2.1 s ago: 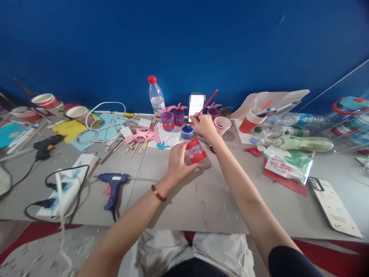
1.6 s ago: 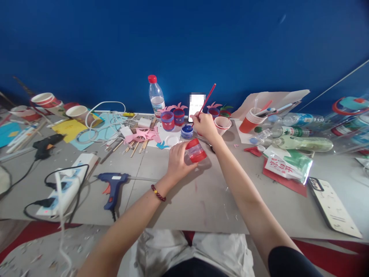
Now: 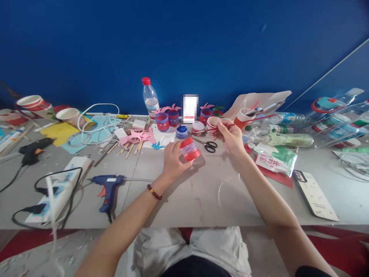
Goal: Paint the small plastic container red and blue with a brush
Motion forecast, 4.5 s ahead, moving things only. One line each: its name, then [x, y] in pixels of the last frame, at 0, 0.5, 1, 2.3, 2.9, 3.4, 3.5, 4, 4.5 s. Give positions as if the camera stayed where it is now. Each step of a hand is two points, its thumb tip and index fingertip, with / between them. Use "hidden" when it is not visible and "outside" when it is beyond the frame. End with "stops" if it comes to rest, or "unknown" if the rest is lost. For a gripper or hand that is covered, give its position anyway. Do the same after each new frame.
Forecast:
long red paintbrush: [238, 123] [242, 144] [243, 145] [245, 144] [239, 146] [243, 149] [240, 152] [246, 147] [241, 150]
right hand: [218, 119]/[217, 125] [213, 146]/[212, 148] [213, 146]/[213, 149] [215, 145]/[215, 149] [211, 147]/[211, 152] [213, 148]/[212, 151] [210, 150]/[209, 153] [216, 144]/[215, 148] [211, 149]/[210, 152]

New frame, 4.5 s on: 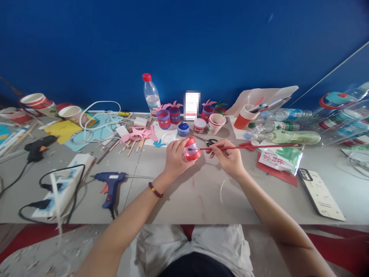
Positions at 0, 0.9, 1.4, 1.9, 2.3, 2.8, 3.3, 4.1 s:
long red paintbrush: [244, 147] [244, 144] [248, 145] [243, 145] [244, 145] [251, 143] [244, 148] [243, 147]
right hand: [213, 147]/[212, 150] [217, 143]/[217, 147] [216, 143]/[216, 147] [216, 143]/[216, 147] [216, 143]/[215, 148] [221, 139]/[222, 144] [214, 146]/[213, 150] [214, 147]/[213, 151]

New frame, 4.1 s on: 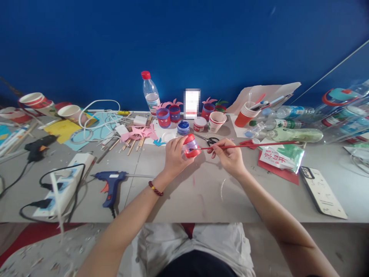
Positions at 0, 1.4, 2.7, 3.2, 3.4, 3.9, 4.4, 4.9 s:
long red paintbrush: [244, 145] [248, 143] [250, 138] [245, 142] [246, 141] [251, 139] [246, 141] [248, 141]
right hand: [214, 145]/[213, 149] [218, 142]/[217, 147] [225, 135]/[225, 140] [220, 141]/[219, 145] [221, 140]/[219, 144] [224, 136]/[225, 141] [218, 141]/[217, 146] [222, 140]/[221, 144]

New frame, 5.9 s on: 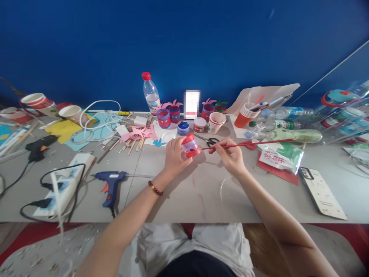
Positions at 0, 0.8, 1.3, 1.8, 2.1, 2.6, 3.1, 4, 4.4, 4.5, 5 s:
long red paintbrush: [242, 145] [248, 145] [241, 144] [248, 141] [244, 141] [241, 142] [247, 140] [249, 140] [239, 145] [240, 145] [245, 142]
left hand: [189, 155]/[187, 138] [193, 156]/[187, 136] [198, 158]/[188, 135] stops
right hand: [216, 145]/[215, 148] [220, 142]/[218, 147] [213, 146]/[212, 151] [218, 141]/[218, 147] [219, 141]/[218, 146] [215, 143]/[215, 148] [221, 139]/[220, 143] [221, 138]/[220, 143] [213, 144]/[214, 148] [213, 144]/[213, 148] [216, 141]/[216, 147]

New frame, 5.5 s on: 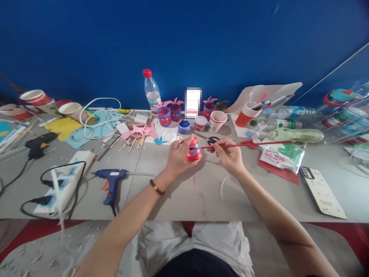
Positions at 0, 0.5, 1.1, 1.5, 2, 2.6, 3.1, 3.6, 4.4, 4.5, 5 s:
long red paintbrush: [243, 145] [251, 140] [265, 168] [246, 150] [243, 147] [245, 146] [244, 148] [246, 148] [251, 145] [251, 147] [245, 148]
left hand: [199, 158]/[193, 136] [199, 158]/[190, 134] [196, 152]/[184, 131] [200, 157]/[188, 133] [201, 157]/[190, 134] [201, 158]/[190, 134] [202, 158]/[190, 134] [202, 159]/[190, 134] [202, 159]/[190, 133] [202, 160]/[190, 134] [203, 160]/[192, 135]
right hand: [214, 144]/[214, 149] [222, 138]/[221, 142] [224, 152]/[218, 153] [218, 147]/[214, 150] [215, 145]/[212, 150] [218, 144]/[215, 149] [214, 146]/[212, 151] [218, 146]/[215, 150] [221, 143]/[217, 147] [220, 143]/[216, 147] [214, 145]/[212, 150]

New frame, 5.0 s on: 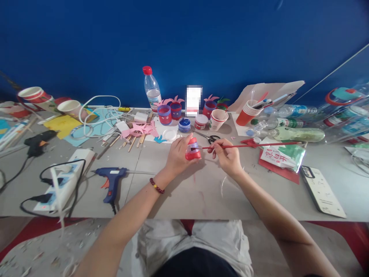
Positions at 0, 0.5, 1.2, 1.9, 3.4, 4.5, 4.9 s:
long red paintbrush: [246, 146] [253, 145] [252, 141] [250, 144] [256, 165] [248, 177] [248, 177]
right hand: [215, 143]/[212, 149] [222, 141]/[218, 145] [225, 137]/[221, 143] [219, 141]/[216, 146] [215, 152]/[212, 156] [208, 158]/[204, 162] [213, 155]/[209, 159]

